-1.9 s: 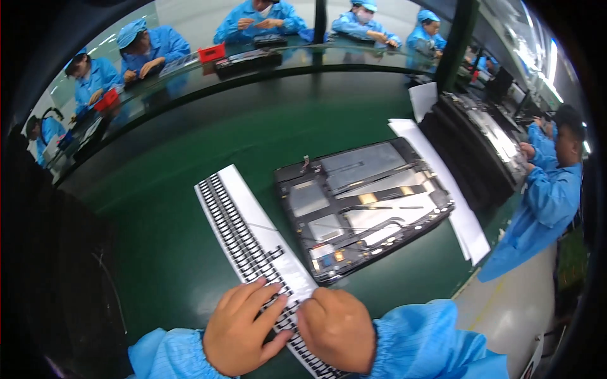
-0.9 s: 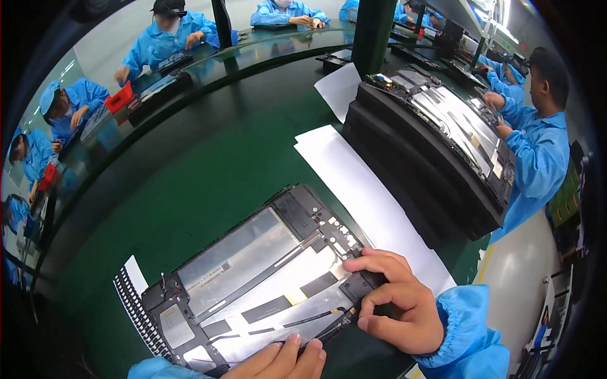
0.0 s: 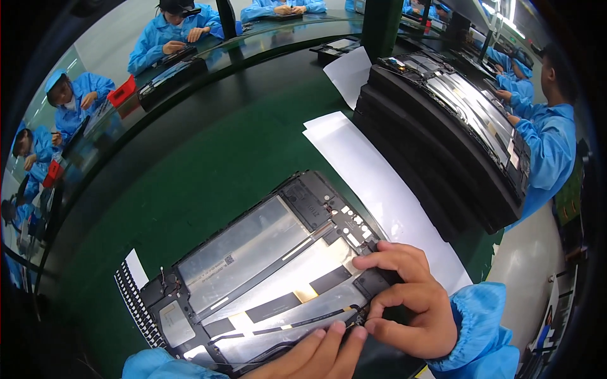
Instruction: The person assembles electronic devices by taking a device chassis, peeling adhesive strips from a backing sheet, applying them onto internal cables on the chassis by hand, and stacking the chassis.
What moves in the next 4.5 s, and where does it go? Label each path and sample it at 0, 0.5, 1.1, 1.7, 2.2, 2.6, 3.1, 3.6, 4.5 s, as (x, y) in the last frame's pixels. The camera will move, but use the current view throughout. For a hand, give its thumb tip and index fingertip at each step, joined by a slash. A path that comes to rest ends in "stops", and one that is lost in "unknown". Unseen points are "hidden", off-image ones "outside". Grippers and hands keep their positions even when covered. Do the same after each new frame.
black tablet chassis: (270, 277) (276, 277) (290, 317) (182, 314) (121, 346) (113, 343) stops
left hand: outside/(349, 347) (330, 377)/(341, 348) outside/(195, 346) outside/(111, 337) outside outside/(194, 349) outside/(201, 358) outside/(201, 377) outside/(294, 369)
right hand: (371, 331)/(371, 322) (374, 332)/(372, 320) (412, 301)/(420, 278) (368, 244)/(377, 195) (121, 289)/(116, 263) (223, 357)/(204, 341) outside (360, 343)/(359, 338) (327, 345)/(327, 339)

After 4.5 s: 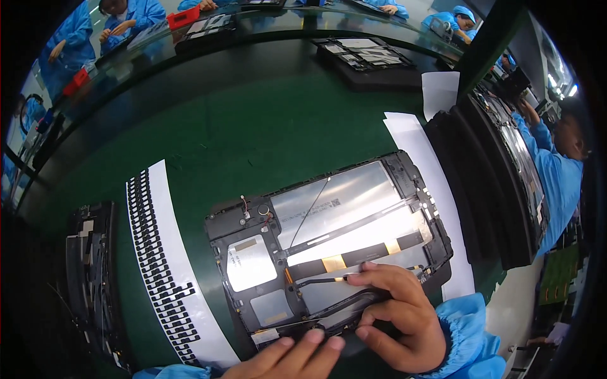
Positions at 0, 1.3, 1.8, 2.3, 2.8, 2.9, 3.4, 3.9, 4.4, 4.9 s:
black tablet chassis on foam pad: (327, 248) (338, 242) (338, 242) (332, 241) (335, 238) (339, 238) (360, 229) (341, 242) (335, 227) (289, 232)
left hand: (312, 377)/(325, 351) outside outside (372, 344)/(402, 312) (370, 341)/(391, 306) (375, 343)/(395, 307) (411, 323)/(422, 289) (394, 328)/(414, 295) (317, 200)/(296, 172) (186, 113)/(204, 112)
right hand: (365, 329)/(370, 322) outside outside (422, 287)/(425, 283) (419, 292)/(423, 286) unknown

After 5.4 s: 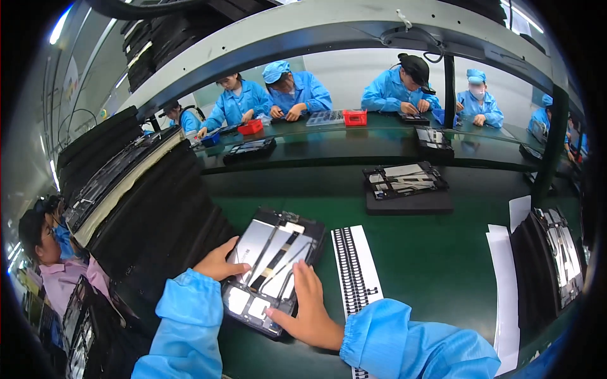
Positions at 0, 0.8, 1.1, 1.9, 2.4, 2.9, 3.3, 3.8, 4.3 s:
black tablet chassis on foam pad: (405, 180) (388, 180) (382, 185) (406, 182) (452, 290) (444, 285) (444, 285) (435, 292) (430, 293)
small black adhesive strip: hidden hidden hidden hidden hidden hidden (383, 301) (436, 333) (433, 330)
left hand: (247, 267)/(238, 237) (347, 219)/(345, 180) (361, 216)/(348, 185) (375, 203)/(339, 165) outside/(356, 359) (355, 350)/(359, 319) (351, 343)/(364, 312) (394, 357)/(412, 338) (394, 357)/(411, 341)
right hand: (266, 312)/(297, 263) (410, 213)/(413, 193) (401, 218)/(405, 197) (462, 176)/(454, 178) (504, 281)/(505, 267) (373, 318)/(380, 310) (397, 304)/(399, 301) (440, 338)/(442, 333) (441, 334)/(444, 329)

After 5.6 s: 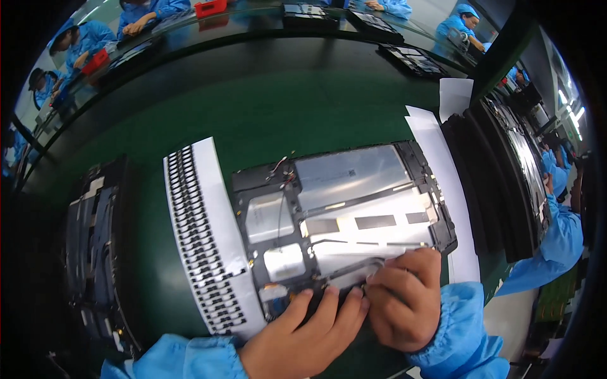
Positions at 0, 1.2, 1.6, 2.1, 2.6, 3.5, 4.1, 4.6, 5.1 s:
black tablet chassis on foam pad: (340, 227) (353, 221) (353, 221) (356, 207) (360, 207) (348, 211) (349, 225) (70, 201) (96, 262)
small black adhesive strip: hidden hidden (464, 256) (422, 263) (421, 262) (413, 256) hidden hidden hidden
left hand: (339, 332)/(355, 306) (241, 372)/(254, 353) (327, 378)/(356, 354) (379, 302)/(402, 269) (408, 304)/(420, 268) (380, 298)/(410, 267) (349, 192)/(310, 161) (42, 150)/(40, 129) (80, 257)/(81, 263)
right hand: (376, 305)/(372, 290) outside (471, 260)/(474, 257) (428, 270)/(432, 264) (429, 268)/(434, 261) (421, 260)/(428, 251) (379, 298)/(383, 281) (136, 229)/(175, 204) (110, 268)/(121, 238)

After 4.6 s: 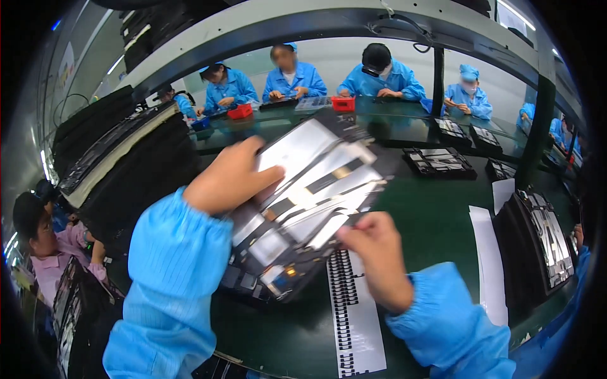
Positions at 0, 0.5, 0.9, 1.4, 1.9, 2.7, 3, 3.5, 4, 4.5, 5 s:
black tablet chassis on foam pad: (303, 204) (249, 250) (250, 242) stops
black tablet chassis: (439, 162) (439, 162) (439, 162) (439, 162) (407, 166) (409, 119) (439, 171) (408, 269) (408, 269) (408, 269) (420, 271)
left hand: (282, 170)/(263, 154) (224, 243)/(216, 248) (222, 226)/(206, 202) (398, 200)/(390, 185) (385, 178)/(370, 157) (385, 139)/(357, 104) (381, 289)/(396, 238) (334, 353)/(344, 333) (333, 334)/(344, 307) (328, 329)/(343, 304) (388, 341)/(403, 325)
right hand: (339, 228)/(356, 226) (263, 256)/(281, 243) (266, 243)/(292, 223) (450, 195)/(453, 186) (427, 178)/(434, 179) (462, 123)/(455, 129) (512, 162)/(501, 163) (484, 269)/(487, 263) (358, 298)/(361, 293) (429, 288)/(432, 288) (425, 326)/(428, 319)

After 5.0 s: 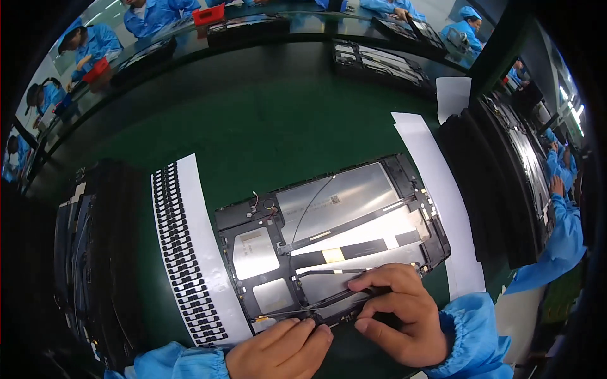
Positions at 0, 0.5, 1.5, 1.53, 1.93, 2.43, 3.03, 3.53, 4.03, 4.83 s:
black tablet chassis: (332, 246) (325, 246) (332, 254) (332, 254) (332, 254) (332, 254) (342, 237) (344, 235) stops
left hand: (307, 363)/(323, 340) (317, 364)/(332, 340) outside outside outside outside (357, 339)/(383, 305) (385, 334)/(401, 300) (394, 329)/(404, 296) (331, 193)/(301, 171)
right hand: (361, 328)/(364, 319) (362, 325)/(366, 316) (367, 360)/(368, 347) (364, 373)/(366, 362) outside (445, 302)/(448, 298) (414, 293)/(418, 288) (419, 297)/(425, 286) (418, 292)/(423, 283) (374, 320)/(374, 286)

